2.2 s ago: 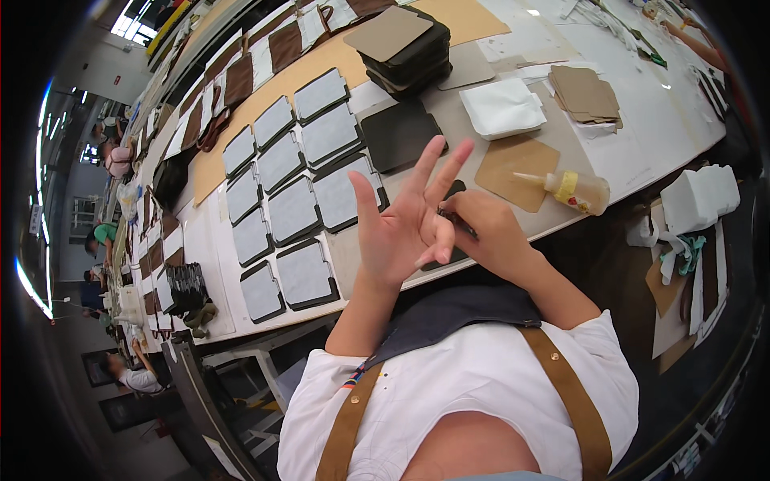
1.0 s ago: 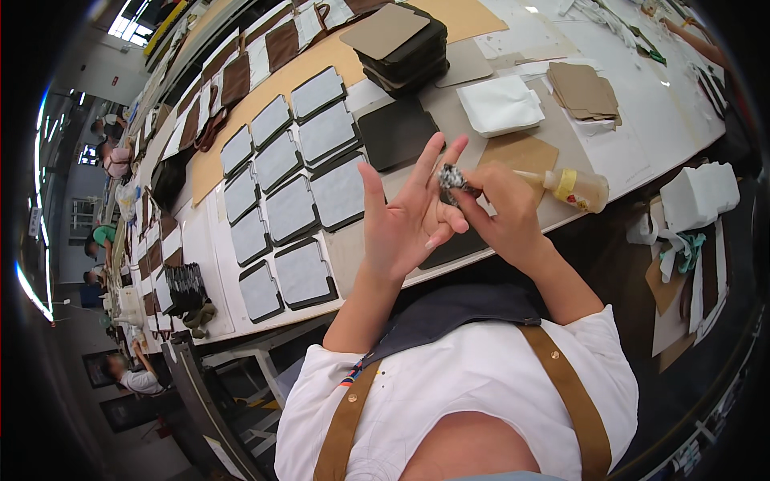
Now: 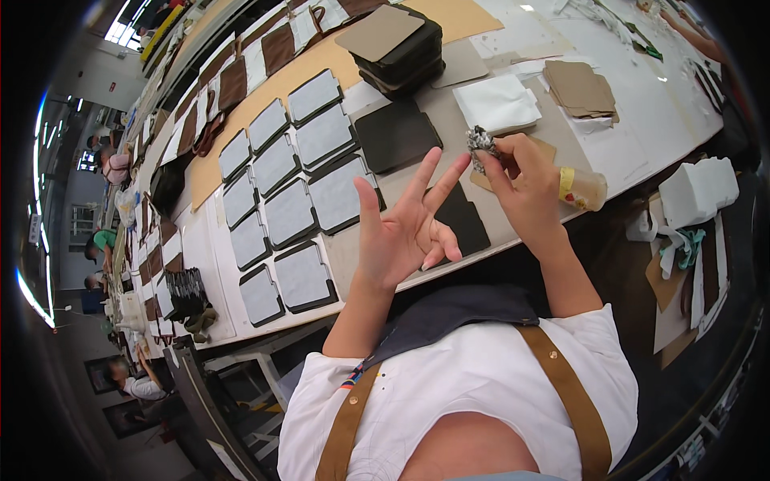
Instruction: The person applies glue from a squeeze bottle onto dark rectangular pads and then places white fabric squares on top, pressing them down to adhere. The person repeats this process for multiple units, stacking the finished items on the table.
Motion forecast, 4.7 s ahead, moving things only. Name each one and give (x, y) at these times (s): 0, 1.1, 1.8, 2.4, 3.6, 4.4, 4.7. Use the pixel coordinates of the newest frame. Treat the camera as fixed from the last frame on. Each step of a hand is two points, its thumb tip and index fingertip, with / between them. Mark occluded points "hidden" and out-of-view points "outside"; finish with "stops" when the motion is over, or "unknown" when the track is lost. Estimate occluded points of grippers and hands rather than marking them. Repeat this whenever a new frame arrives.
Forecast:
grey lump of dried glue: (480, 142) (471, 172) (489, 159) (493, 158) (459, 199) (558, 155) (566, 158)
left hand: (342, 175)/(438, 148) (383, 186)/(456, 161) (397, 175)/(466, 159) (402, 179)/(467, 162) (398, 184)/(463, 167) (427, 198)/(441, 207) (418, 194)/(425, 214)
right hand: (481, 158)/(491, 151) (464, 187)/(477, 188) (484, 172)/(499, 171) (487, 172)/(503, 172) (464, 212)/(480, 204) (569, 152)/(550, 135) (577, 157)/(548, 136)

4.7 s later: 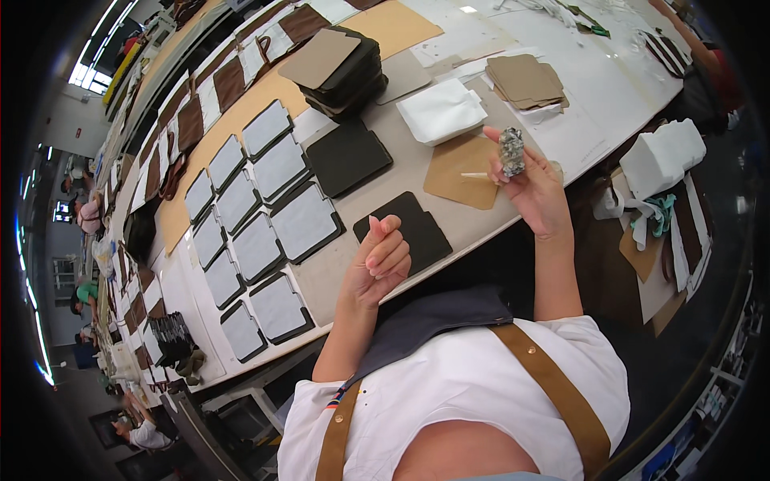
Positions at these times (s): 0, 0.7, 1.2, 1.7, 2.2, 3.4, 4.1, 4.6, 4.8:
grey lump of dried glue: (511, 153) (464, 189) (440, 199) (584, 121) (589, 127) stops
glue squeeze bottle: (527, 181) (527, 181) (527, 181) (527, 181) (527, 181) (543, 186) (447, 209) (427, 204) (426, 200)
left hand: (370, 214)/(378, 232) (466, 217)/(449, 179) (438, 215)/(432, 187) (407, 226)/(398, 201) (348, 244)/(338, 230) (450, 236)/(418, 193) (407, 231)/(395, 204) (357, 269)/(360, 257) (358, 271)/(363, 260)
right hand: (523, 149)/(491, 135) (482, 186)/(470, 161) (507, 166)/(448, 181) (580, 128)/(587, 115) (573, 155)/(582, 137) (597, 176)/(593, 147) (495, 192)/(522, 149) (495, 193)/(517, 163) (502, 191)/(523, 162)

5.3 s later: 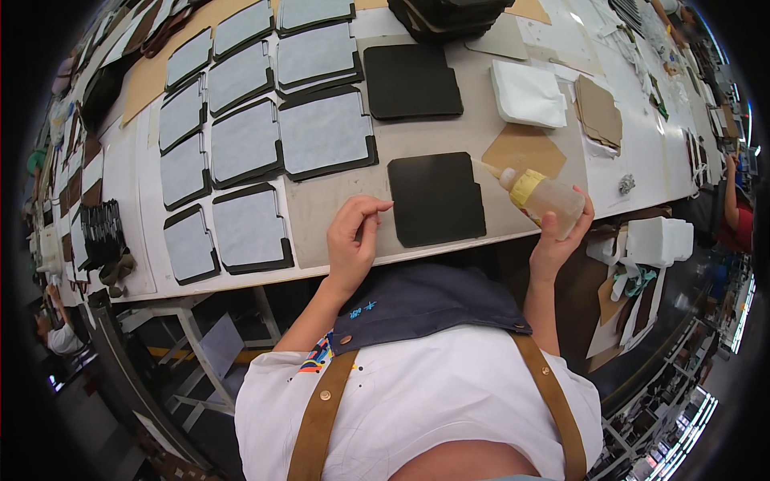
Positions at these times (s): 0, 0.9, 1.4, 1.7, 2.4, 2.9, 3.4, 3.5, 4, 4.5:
glue squeeze bottle: (544, 200) (541, 201) (527, 205) (507, 205) (473, 189) (476, 146) (471, 158) (470, 166) (533, 161) (549, 142)
left hand: (371, 214)/(386, 207) (374, 214)/(388, 207) (375, 215)/(388, 207) (375, 215)/(389, 207) (357, 226)/(372, 216) (364, 239)/(382, 230) (368, 236)/(382, 226) (366, 236)/(381, 225) (363, 235)/(380, 225) (360, 233)/(380, 225)
right hand: (548, 210)/(578, 190) (542, 212)/(576, 191) (522, 221)/(564, 191) (495, 226)/(544, 190) (470, 214)/(516, 156) (487, 158)/(506, 108) (483, 168)/(492, 114) (483, 177)/(490, 121) (574, 166)/(529, 127) (574, 151)/(568, 117)

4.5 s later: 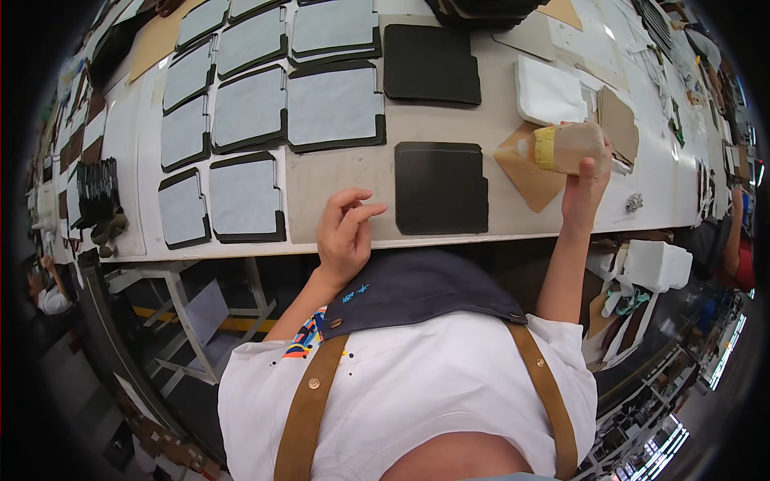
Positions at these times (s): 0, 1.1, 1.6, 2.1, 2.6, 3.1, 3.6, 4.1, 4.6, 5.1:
glue squeeze bottle: (565, 148) (564, 175) (566, 189) (559, 192) (562, 218) (541, 265) (520, 276) (474, 274) (590, 214) (586, 209)
left hand: (359, 213)/(380, 208) (357, 213)/(378, 207) (358, 212)/(377, 205) (357, 212)/(377, 204) (354, 211)/(375, 203) (353, 207)/(374, 201) (351, 207)/(374, 200) (347, 206)/(366, 198) (345, 206)/(357, 195) (343, 202)/(355, 192)
right hand: (590, 161)/(587, 126) (584, 194)/(584, 143) (587, 210)/(582, 155) (581, 216)/(576, 156) (591, 245)/(580, 184) (544, 289)/(574, 258) (505, 302)/(556, 272) (449, 304)/(510, 269) (607, 250)/(603, 215) (579, 150)/(598, 133)

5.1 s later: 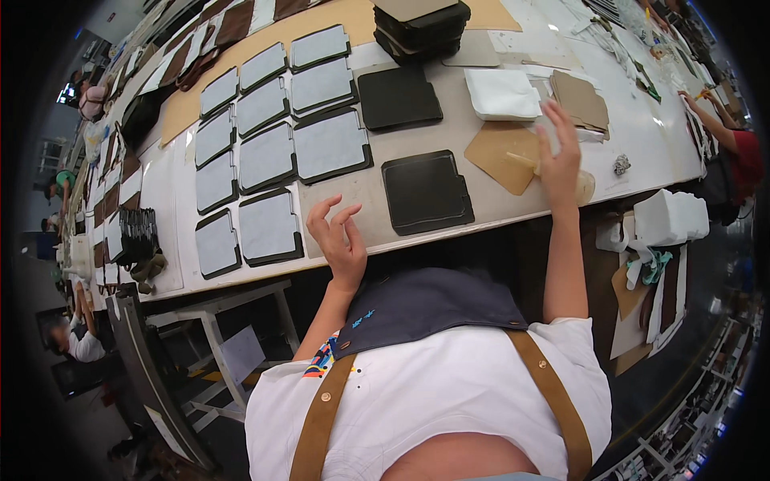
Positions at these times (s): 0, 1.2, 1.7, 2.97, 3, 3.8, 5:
white fabric square: (503, 93) (422, 182) (435, 216) (435, 201) (434, 200) (429, 199) (427, 197)
left hand: (349, 218)/(357, 207) (383, 164)/(411, 160) (401, 193)/(412, 204) (405, 215)/(399, 190) (405, 216)/(399, 190) (403, 218)/(398, 190) (415, 209)/(422, 186)
right hand: (540, 129)/(551, 108) (459, 184)/(463, 160) (455, 194)/(456, 194) (457, 182)/(461, 170) (457, 182)/(460, 168) (455, 184)/(453, 170) (448, 190)/(435, 171)

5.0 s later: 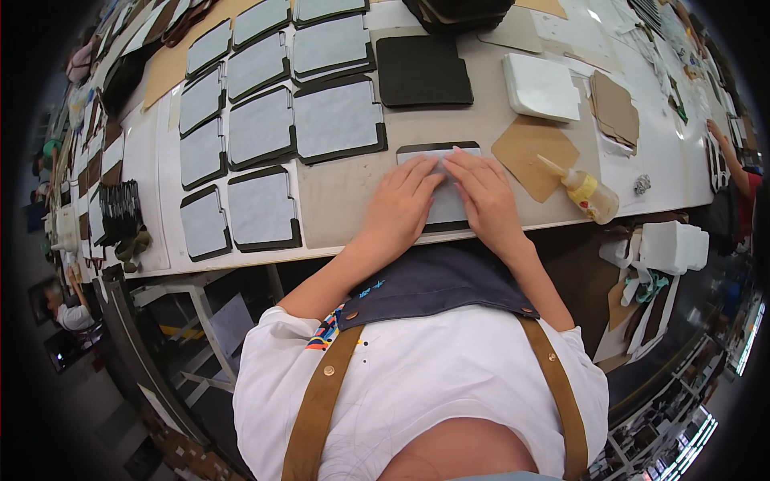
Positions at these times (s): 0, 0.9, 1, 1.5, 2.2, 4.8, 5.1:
left hand: (427, 201)/(438, 178) (412, 219)/(428, 197) (420, 234)/(437, 209) (415, 244)/(429, 222) (390, 221)/(393, 216) (186, 153)/(176, 143) (213, 152)/(212, 150)
right hand: (465, 185)/(454, 163) (480, 235)/(489, 192) (473, 244)/(479, 202) (462, 247)/(465, 218) (476, 228)/(476, 227) (715, 340)/(758, 251) (609, 186)/(629, 173)

